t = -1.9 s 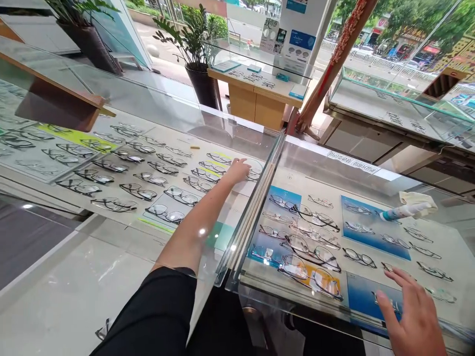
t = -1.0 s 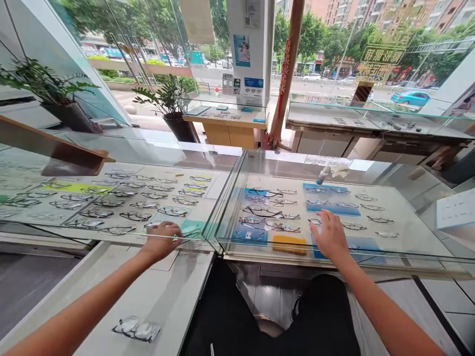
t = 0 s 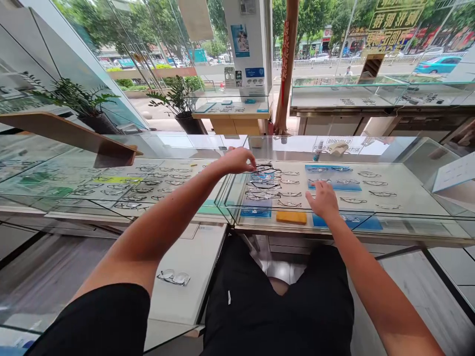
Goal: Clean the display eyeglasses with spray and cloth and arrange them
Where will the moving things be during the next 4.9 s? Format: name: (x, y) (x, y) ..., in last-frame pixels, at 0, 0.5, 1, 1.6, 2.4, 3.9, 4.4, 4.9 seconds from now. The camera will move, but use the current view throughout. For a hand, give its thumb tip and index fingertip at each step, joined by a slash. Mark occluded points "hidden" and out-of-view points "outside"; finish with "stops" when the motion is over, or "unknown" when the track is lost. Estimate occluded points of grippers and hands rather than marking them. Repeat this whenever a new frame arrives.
dark thin-framed eyeglasses: (263, 168) (271, 156) (272, 159) (268, 158) (268, 158) (268, 158) (268, 158) hidden
bunch of folded eyeglasses: (263, 186) (263, 186) (263, 186) (263, 186) (268, 177) (274, 157) (260, 142) (260, 142)
round dark-rimmed eyeglasses: hidden hidden hidden hidden hidden hidden (274, 171) (280, 143)
left hand: (255, 169)/(253, 169) (268, 158)/(268, 160) (267, 162)/(268, 164) (261, 198)/(262, 187) (265, 184)/(264, 181) (271, 167)/(270, 164) (273, 173)/(271, 173) (283, 138)/(279, 144)
right hand: (308, 191)/(311, 186) (308, 190)/(310, 186) (308, 190)/(310, 186) (308, 191)/(311, 186) (309, 191)/(310, 186) (309, 190)/(311, 186) (309, 190)/(310, 186) (287, 144)/(287, 148)

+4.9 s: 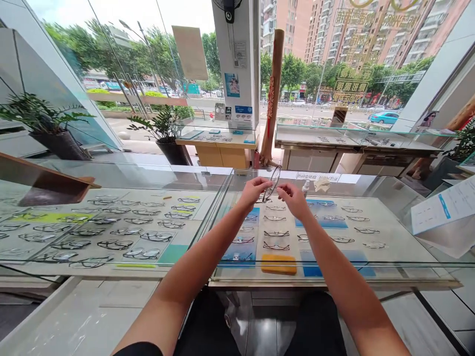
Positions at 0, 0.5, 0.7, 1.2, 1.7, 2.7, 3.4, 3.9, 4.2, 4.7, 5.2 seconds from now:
round dark-rimmed eyeglasses: (271, 186) (273, 187) (271, 185) (259, 179) (267, 182) (275, 189) (273, 189) (274, 187) (289, 178) (338, 175) (298, 177)
small spray bottle: (305, 189) (305, 189) (305, 189) (305, 189) (305, 189) (305, 189) (305, 189) (305, 189) (305, 189) (305, 187) (256, 184)
left hand: (274, 182)/(269, 186) (273, 184)/(271, 187) (270, 182)/(267, 186) (259, 176)/(255, 179) (266, 183)/(266, 185) (275, 190)/(272, 193) (274, 188)/(273, 192) (272, 187)/(272, 190) (264, 182)/(266, 182) (313, 192)/(308, 182) (259, 177)/(261, 184)
right hand: (278, 188)/(277, 191) (275, 186)/(276, 190) (278, 184)/(279, 189) (282, 184)/(282, 190) (271, 192)/(269, 181) (290, 177)/(287, 173) (278, 186)/(275, 184) (270, 190)/(268, 190) (285, 180)/(281, 179) (328, 172)/(321, 169) (296, 176)/(291, 178)

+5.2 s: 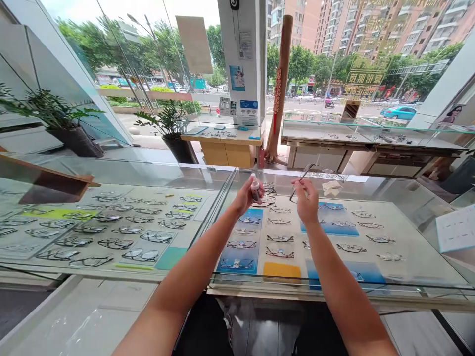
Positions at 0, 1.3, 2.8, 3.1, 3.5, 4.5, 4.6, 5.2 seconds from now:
round dark-rimmed eyeglasses: (303, 181) (275, 188) (289, 183) (325, 184) (365, 181) (366, 182) (364, 185) (319, 217)
small spray bottle: (255, 188) (256, 191) (222, 181) (222, 181) (224, 179) (225, 185) stops
beige cleaning cloth: (332, 188) (332, 188) (332, 188) (332, 188) (332, 188) (328, 191) (314, 195) (267, 221)
left hand: (258, 180)/(261, 188) (261, 183)/(257, 200) (227, 182)/(224, 181) (227, 184)/(223, 183) (234, 181)/(223, 169) (321, 178)/(318, 180) (313, 175)/(309, 175) (269, 181)/(265, 185)
right hand: (301, 180)/(294, 182) (273, 187)/(269, 192) (292, 179)/(289, 184) (329, 176)/(326, 179) (372, 175)/(371, 177) (371, 176)/(368, 177) (369, 177)/(366, 177) (325, 212)/(322, 215)

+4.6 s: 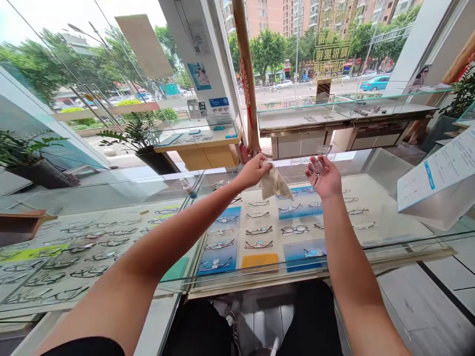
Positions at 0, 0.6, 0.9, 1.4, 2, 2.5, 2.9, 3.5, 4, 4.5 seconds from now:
round dark-rimmed eyeglasses: (319, 165) (253, 208) (225, 236) (226, 236) (201, 249) (226, 234) (201, 252) (206, 251) (205, 255) (207, 255)
beige cleaning cloth: (275, 184) (219, 219) (218, 219) (199, 244) (177, 290) (188, 274) (181, 245) (189, 238) (187, 255) (187, 260)
left hand: (270, 165)/(267, 165) (212, 179)/(210, 184) (202, 194)/(203, 199) (188, 220)/(189, 222) (181, 277)/(187, 276) (173, 260)/(181, 258) (168, 230)/(181, 230) (181, 226)/(189, 231) (193, 236)/(201, 231) (195, 235)/(200, 239)
right hand: (323, 156)/(321, 157) (255, 203)/(258, 206) (227, 222)/(231, 222) (228, 219)/(230, 219) (200, 229)/(197, 238) (219, 218)/(221, 220) (202, 239)/(202, 247) (205, 239)/(202, 251) stops

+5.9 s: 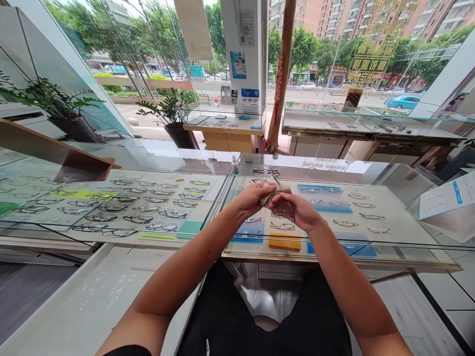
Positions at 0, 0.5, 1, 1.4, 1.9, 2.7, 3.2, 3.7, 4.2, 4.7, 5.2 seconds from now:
round dark-rimmed eyeglasses: (280, 199) (284, 181) (284, 180) (285, 181) (283, 181) (283, 182) (280, 182) (280, 182) (292, 172) (288, 168) (289, 171)
beige cleaning cloth: (273, 196) (274, 184) (273, 183) (273, 186) (272, 185) (271, 182) (275, 171) (276, 171) (274, 177) (280, 186) (280, 189)
left hand: (279, 186)/(274, 195) (275, 167)/(276, 173) (282, 172)/(281, 177) (278, 171)/(278, 179) (278, 169)/(278, 178) (278, 165)/(278, 177) (280, 167)/(279, 173) (282, 169)/(279, 174) (270, 159)/(277, 170) (284, 172)/(286, 187) (289, 178)/(288, 186)
right hand: (279, 194)/(274, 202) (284, 175)/(282, 179) (281, 176)/(280, 180) (284, 176)/(284, 182) (283, 177)/(282, 182) (281, 175)/(281, 181) (281, 175)/(280, 180) (280, 176)/(279, 182) (293, 167)/(292, 173) (290, 167)/(288, 173) (289, 168)/(286, 173)

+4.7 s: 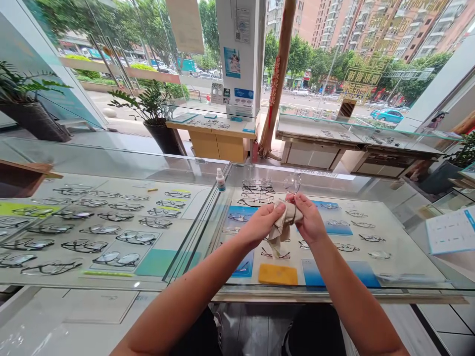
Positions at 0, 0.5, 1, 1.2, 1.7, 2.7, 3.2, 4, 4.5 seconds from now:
round dark-rimmed eyeglasses: (292, 197) (292, 199) (290, 201) (293, 201) (290, 200) (289, 203) (289, 202) (287, 204) (303, 197)
beige cleaning cloth: (281, 222) (281, 224) (277, 222) (278, 222) (275, 221) (274, 223) (275, 223) (273, 222) (220, 187)
left hand: (289, 204)/(288, 220) (295, 212)/(290, 218) (290, 203)/(284, 212) (292, 208)/(287, 218) (291, 205)/(286, 214) (287, 204)/(284, 219) (288, 211)/(287, 218) (282, 196)/(282, 213) (198, 161)/(214, 170)
right hand: (295, 195)/(291, 201) (293, 196)/(288, 200) (291, 199)/(289, 204) (292, 198)/(290, 203) (290, 199)/(287, 201) (290, 198)/(287, 202) (289, 198)/(286, 201) (285, 200)/(282, 202) (311, 188)/(307, 191)

